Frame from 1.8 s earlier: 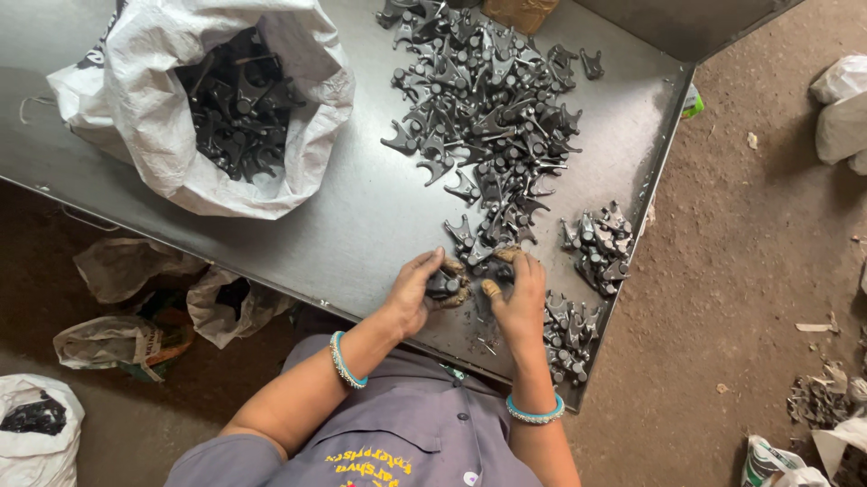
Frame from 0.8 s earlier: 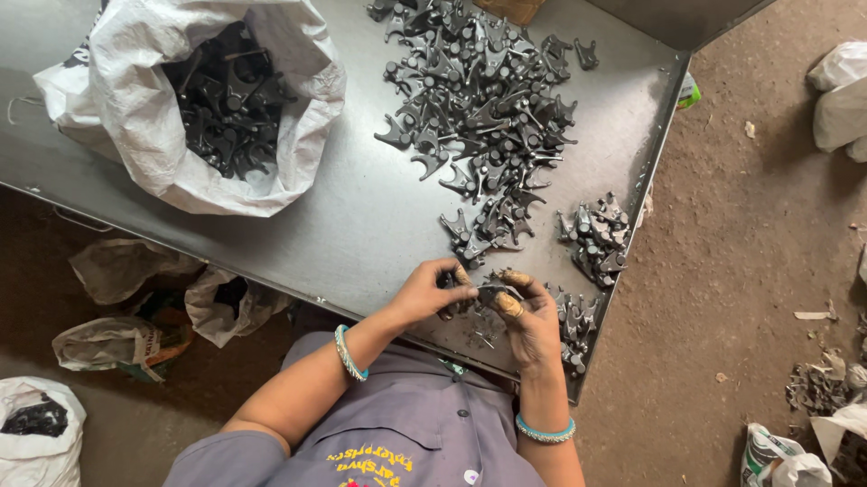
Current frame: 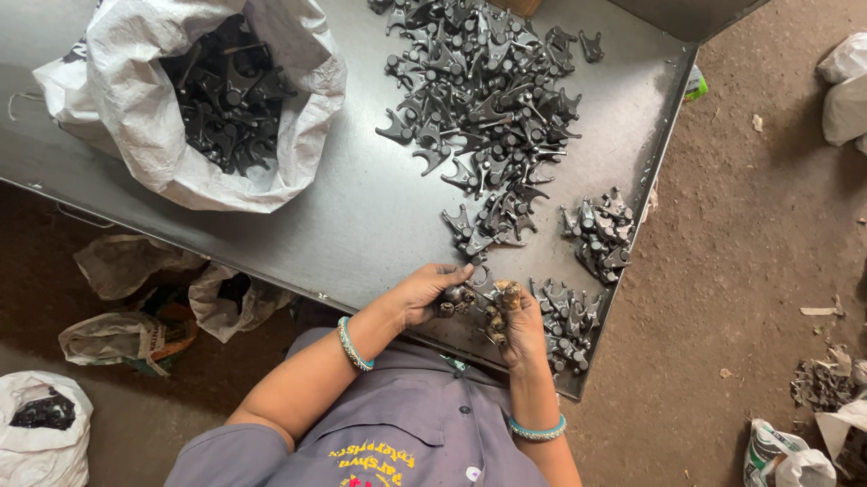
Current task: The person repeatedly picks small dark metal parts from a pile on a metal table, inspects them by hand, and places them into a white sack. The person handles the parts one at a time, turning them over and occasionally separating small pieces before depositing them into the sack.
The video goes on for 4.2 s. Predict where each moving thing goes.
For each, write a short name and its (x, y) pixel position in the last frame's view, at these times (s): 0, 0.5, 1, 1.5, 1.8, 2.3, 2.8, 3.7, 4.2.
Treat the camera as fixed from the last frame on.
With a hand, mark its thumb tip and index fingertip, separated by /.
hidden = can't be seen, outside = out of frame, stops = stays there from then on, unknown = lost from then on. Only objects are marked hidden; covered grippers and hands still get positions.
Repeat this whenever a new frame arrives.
handful of dark metal forks: (452, 298) (410, 243) hidden hidden hidden hidden hidden hidden hidden
dark metal fork part: (486, 292) (560, 274) hidden hidden hidden hidden hidden hidden hidden
dark metal fork part: hidden hidden (469, 245) (488, 260) (511, 274) (458, 285) (427, 256) (432, 255) hidden
dark metal fork part: (459, 223) (459, 223) (459, 223) (456, 233) (471, 257) (480, 268) (489, 278) (626, 247) (599, 216)
left hand: (471, 266)/(471, 280) (416, 217)/(415, 223) (369, 172)/(361, 155) (446, 239)/(451, 217) (463, 253)/(469, 234) (451, 248)/(464, 266) (427, 219)/(439, 237) (462, 264)/(454, 247) (459, 259)/(454, 217)
right hand: (511, 289)/(499, 285) (547, 268)/(549, 270) (540, 242)/(560, 238) (477, 259)/(499, 251) (524, 285)/(519, 270) (478, 286)/(492, 272) (501, 279)/(503, 269) (611, 237)/(622, 235) (574, 219)/(584, 206)

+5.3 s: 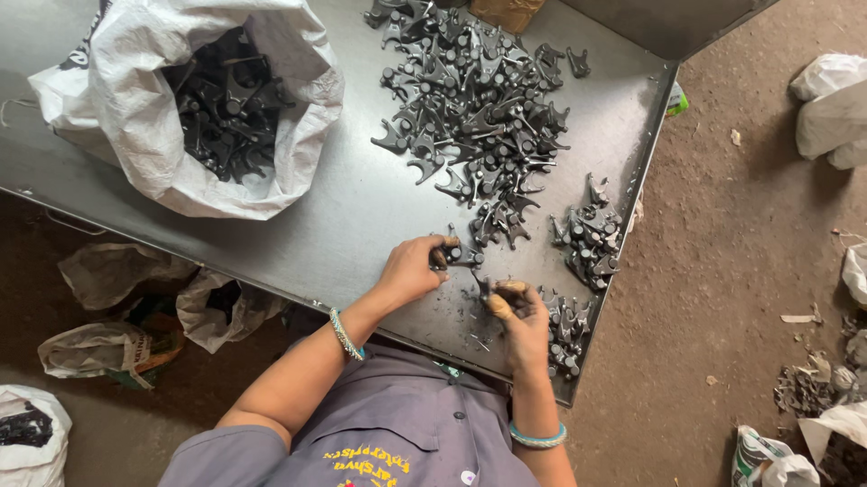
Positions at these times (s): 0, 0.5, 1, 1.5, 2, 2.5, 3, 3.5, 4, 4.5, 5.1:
dark metal fork part: (496, 292) (461, 293) hidden hidden hidden hidden hidden hidden hidden hidden hidden
dark metal fork part: (461, 256) (475, 265) (512, 292) (512, 289) (462, 291) (411, 263) (443, 286) (445, 291) (225, 122) hidden hidden
dark metal fork part: hidden (458, 258) (455, 263) (458, 273) (465, 274) (471, 275) (485, 291) (478, 290) hidden hidden hidden
dark metal fork part: hidden hidden hidden hidden hidden hidden hidden hidden (489, 228) (479, 279) (506, 295)
dark metal fork part: hidden hidden hidden hidden hidden hidden hidden hidden (478, 232) (461, 268) (464, 285)
left hand: (447, 277)/(455, 243) (454, 267)/(463, 276) (458, 291)/(460, 257) (465, 287)/(467, 268) (451, 259)/(472, 279) (421, 235)/(425, 238) (470, 277)/(466, 275) (463, 270)/(462, 274) (194, 94)/(192, 83) (447, 152)/(437, 101) (458, 220)/(436, 167)
right hand: (493, 297)/(501, 284) (491, 295)/(493, 282) (498, 296)/(513, 282) (527, 293)/(522, 283) (492, 300)/(497, 288) (458, 283)/(482, 267) (507, 290)/(502, 278) (503, 279)/(492, 275) (469, 240)/(489, 225) (456, 284)/(476, 273) (513, 298)/(512, 284)

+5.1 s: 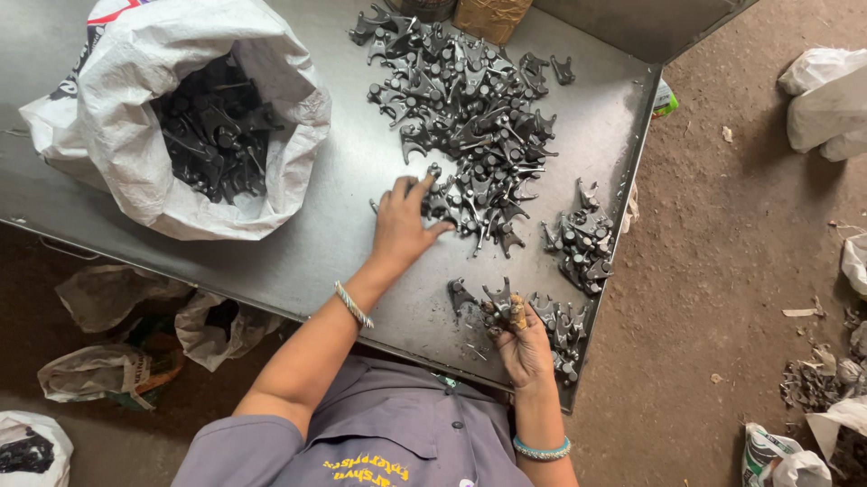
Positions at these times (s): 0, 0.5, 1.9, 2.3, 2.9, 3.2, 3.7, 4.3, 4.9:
dark metal fork part: (503, 303) (592, 273) (589, 198) stops
dark metal fork part: hidden (395, 218) (391, 222) (391, 222) (397, 227) (421, 249) (438, 262) stops
dark metal fork part: hidden hidden hidden hidden (473, 283) (484, 301) (479, 299) (476, 310) (628, 209)
left hand: (452, 229)/(428, 178) (426, 258)/(421, 214) (460, 283)/(461, 282) (440, 267)/(452, 276) (403, 246)/(405, 202) (421, 272)/(419, 234) (465, 297)/(457, 287) (452, 279)/(451, 288) (439, 261)/(423, 221)
right hand: (511, 305)/(509, 291) (566, 261)/(577, 254) (496, 297)/(492, 283) (477, 297)/(480, 283) (476, 297)/(490, 263) (505, 307)/(508, 275) (498, 295)/(492, 277) (494, 299)/(496, 292) (609, 206)/(633, 202)

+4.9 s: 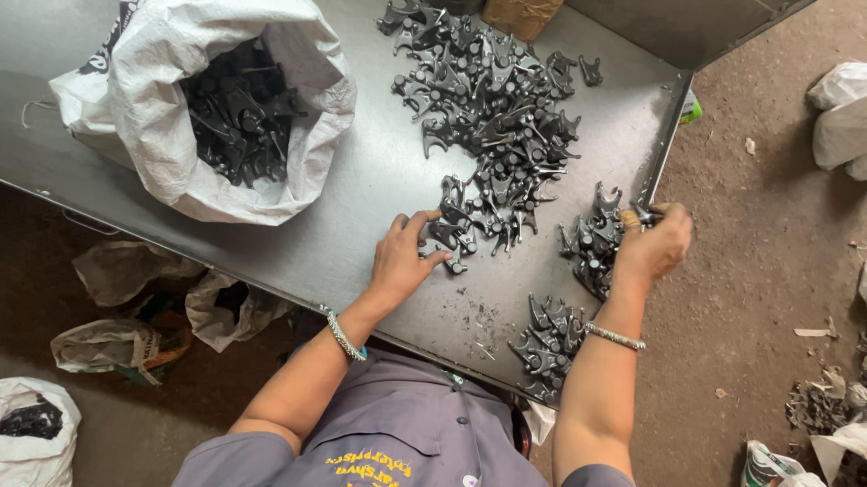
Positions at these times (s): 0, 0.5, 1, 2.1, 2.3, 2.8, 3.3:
dark metal fork part: hidden hidden (525, 226) (525, 226) (530, 227) (513, 290) (492, 302)
left hand: (451, 257)/(437, 216) (465, 286)/(466, 238) (443, 264)/(439, 226) (453, 275)/(451, 252) (450, 265)/(447, 246) (456, 276)/(454, 259) (480, 299)/(488, 281)
right hand: (626, 213)/(652, 210) (528, 228)/(531, 198) (485, 314)/(508, 290) (603, 220)/(626, 217) (527, 221)/(554, 202) (497, 297)/(509, 287) (513, 312)/(509, 301)

